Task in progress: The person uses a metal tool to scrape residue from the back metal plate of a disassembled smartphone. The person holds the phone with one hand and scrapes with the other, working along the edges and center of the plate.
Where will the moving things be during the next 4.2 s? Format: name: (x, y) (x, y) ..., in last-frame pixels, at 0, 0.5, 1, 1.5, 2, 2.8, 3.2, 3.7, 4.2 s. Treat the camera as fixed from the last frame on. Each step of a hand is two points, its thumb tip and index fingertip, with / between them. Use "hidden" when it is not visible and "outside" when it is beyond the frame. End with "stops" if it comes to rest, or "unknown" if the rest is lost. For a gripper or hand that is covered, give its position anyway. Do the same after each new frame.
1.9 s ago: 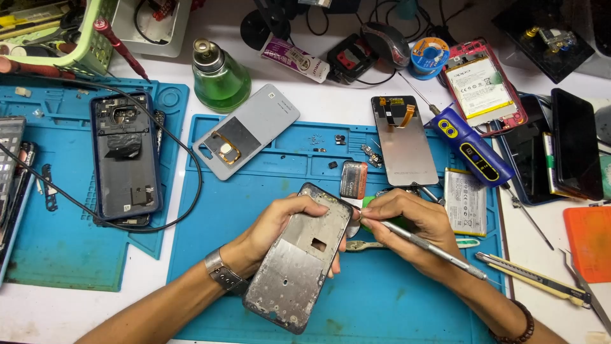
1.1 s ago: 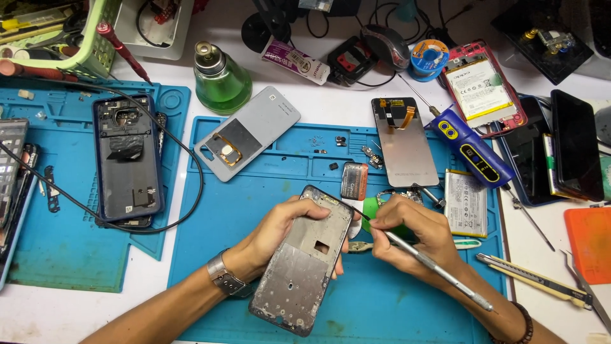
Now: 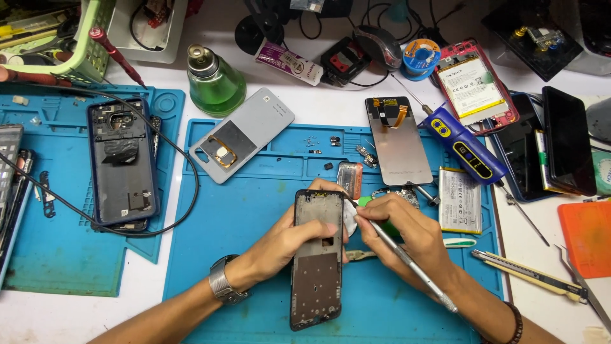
smartphone frame with metal plate: (318, 258) (324, 252) (326, 238) (326, 237) (325, 237) (328, 246) (327, 245) (328, 248) (323, 239)
silver metal scraping knife: (403, 256) (400, 252) (397, 254) (397, 254) (395, 256) (388, 254) (393, 262) (390, 259) (390, 266)
left hand: (335, 226)/(344, 199) (333, 224)/(347, 226) (329, 216)/(330, 217) (328, 216)/(333, 209) (327, 217)/(331, 210) (331, 224)/(342, 214) (329, 225)/(328, 223) (333, 226)/(332, 226) (325, 217)/(318, 218)
right hand: (358, 223)/(362, 216) (353, 222)/(358, 207) (358, 228)/(365, 220) (357, 232)/(364, 224) (355, 231)/(363, 226) (352, 226)/(361, 223) (356, 232)/(366, 231) (353, 228)/(361, 225) (352, 234)/(360, 236)

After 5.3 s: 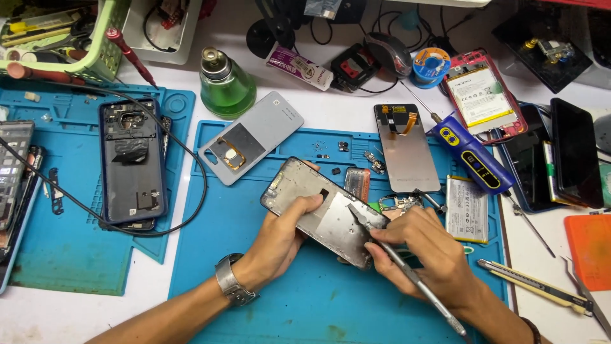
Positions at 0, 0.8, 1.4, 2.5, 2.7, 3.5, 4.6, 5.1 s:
smartphone frame with metal plate: (325, 213) (318, 207) (317, 209) (316, 214) (318, 216) (320, 222) (321, 231) (332, 243)
silver metal scraping knife: (411, 274) (418, 273) (420, 270) (421, 279) (422, 279) (412, 277) (410, 278) (405, 279)
left hand: (317, 199)/(321, 196) (307, 192)/(310, 182) (307, 193)/(309, 181) (310, 196)/(311, 195) (312, 197)/(310, 201) (317, 203)/(319, 204) (321, 210)/(325, 209) (333, 223)/(332, 229)
right hand: (368, 249)/(375, 236) (381, 244)/(388, 240) (382, 242)/(389, 239) (382, 248)/(393, 252) (379, 245)/(387, 249) (374, 247)/(381, 248) (374, 253)/(379, 250) (367, 247)/(373, 244)

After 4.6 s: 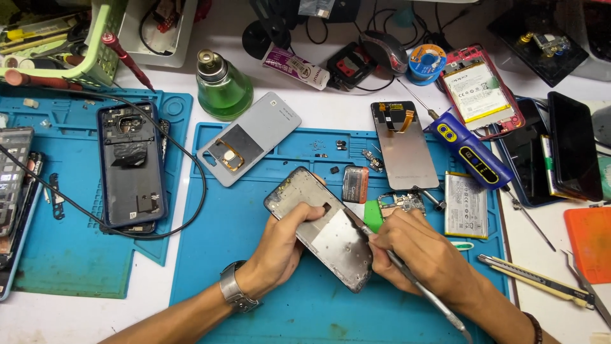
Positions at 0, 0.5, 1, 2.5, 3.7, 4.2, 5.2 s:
smartphone frame with metal plate: (320, 228) (331, 240) (335, 244) (317, 215) (319, 222) (322, 227) (319, 221)
silver metal scraping knife: (409, 273) (403, 274) (399, 272) (434, 269) (422, 272) (419, 271) (430, 282)
left hand: (319, 207)/(323, 206) (332, 220)/(331, 225) (336, 225)/(329, 235) (310, 194)/(311, 198) (315, 200)/(311, 209) (320, 206)/(310, 215) (314, 200)/(314, 207)
right hand: (372, 249)/(377, 246) (365, 243)/(372, 240) (357, 238)/(365, 233) (379, 239)/(385, 234) (370, 241)/(379, 237) (367, 242)/(377, 240) (375, 243)/(386, 246)

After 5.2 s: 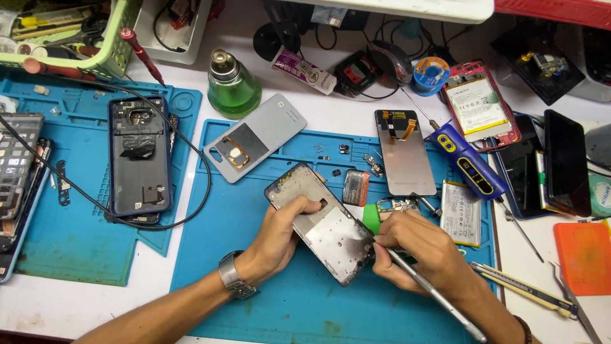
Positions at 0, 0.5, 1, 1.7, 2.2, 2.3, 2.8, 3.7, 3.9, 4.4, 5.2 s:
smartphone frame with metal plate: (321, 223) (328, 238) (338, 250) (339, 251) (338, 251) (337, 252) (337, 252) (340, 258) (340, 260) (341, 264) (333, 245)
silver metal scraping knife: (425, 285) (409, 271) (406, 274) (405, 275) (404, 274) (403, 274) (402, 274) (402, 274) (398, 265) (405, 272) (400, 280)
left hand: (316, 202)/(316, 208) (327, 218)/(327, 224) (336, 228)/(334, 243) (336, 230)/(336, 238) (337, 229)/(331, 240) (336, 230)/(328, 239) (337, 229)/(330, 237) (340, 235)/(332, 241) (342, 238)/(333, 242) (343, 241)/(333, 245) (334, 223)/(336, 235)
right hand: (374, 246)/(385, 249) (365, 242)/(374, 238) (363, 237)/(371, 236) (363, 239)/(372, 235) (362, 238)/(370, 235) (361, 238)/(370, 234) (360, 239)/(368, 235) (359, 234)/(370, 233) (358, 231)/(367, 225) (364, 236)/(373, 236) (354, 252)/(362, 242)

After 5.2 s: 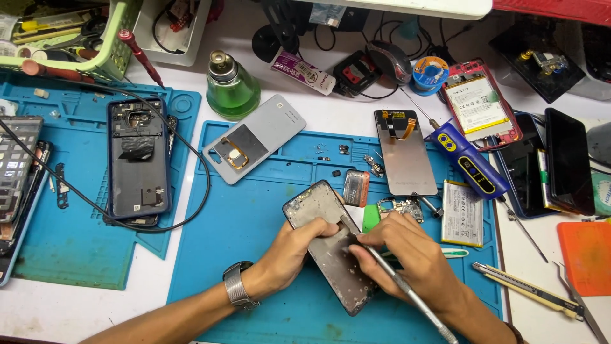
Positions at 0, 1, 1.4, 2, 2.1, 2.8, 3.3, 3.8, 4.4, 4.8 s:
smartphone frame with metal plate: (331, 247) (332, 249) (332, 250) (334, 252) (337, 253) (347, 264) (348, 266) (345, 266) (333, 249) (333, 250)
silver metal scraping knife: (399, 280) (391, 276) (393, 276) (392, 272) (397, 263) (393, 276) (395, 263) (408, 259) (399, 273) (400, 273)
left hand: (332, 224)/(334, 236) (334, 227)/(337, 231) (334, 227)/(338, 230) (335, 229)/(331, 239) (337, 231)/(328, 245) (350, 249)/(358, 217) (353, 251)/(365, 223) (350, 248)/(356, 215) (333, 227)/(339, 227) (334, 228)/(332, 231)
right hand: (352, 252)/(360, 242) (351, 245)/(357, 232) (353, 242)/(358, 231) (357, 235)/(364, 231) (370, 226)/(367, 210) (360, 227)/(368, 223) (371, 223)/(375, 222) (360, 229)/(360, 210) (362, 247)/(367, 231) (359, 245)/(366, 231)

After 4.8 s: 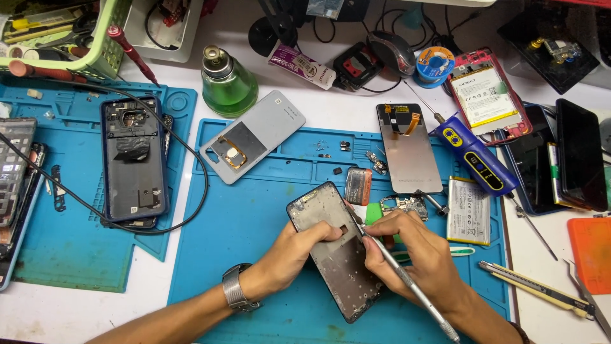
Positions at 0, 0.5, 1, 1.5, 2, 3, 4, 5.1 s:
smartphone frame with metal plate: (336, 251) (336, 251) (339, 265) (333, 270) (305, 207) (313, 225) (314, 219) (315, 225)
silver metal scraping knife: (405, 276) (404, 274) (406, 270) (412, 270) (426, 259) (433, 273) (407, 276) (406, 281)
left hand: (337, 229)/(335, 232) (337, 229)/(331, 237) (341, 242)/(333, 246) (338, 245)/(343, 247) (297, 188)/(303, 167) (305, 201)/(318, 170) (309, 197)/(322, 183) (314, 202)/(303, 210)
right hand: (363, 247)/(370, 232) (363, 244)/(372, 237) (366, 239)/(374, 234) (368, 238)/(377, 236) (390, 220)/(390, 208) (395, 235)/(378, 224) (365, 247)/(373, 249) (362, 251)/(367, 247)

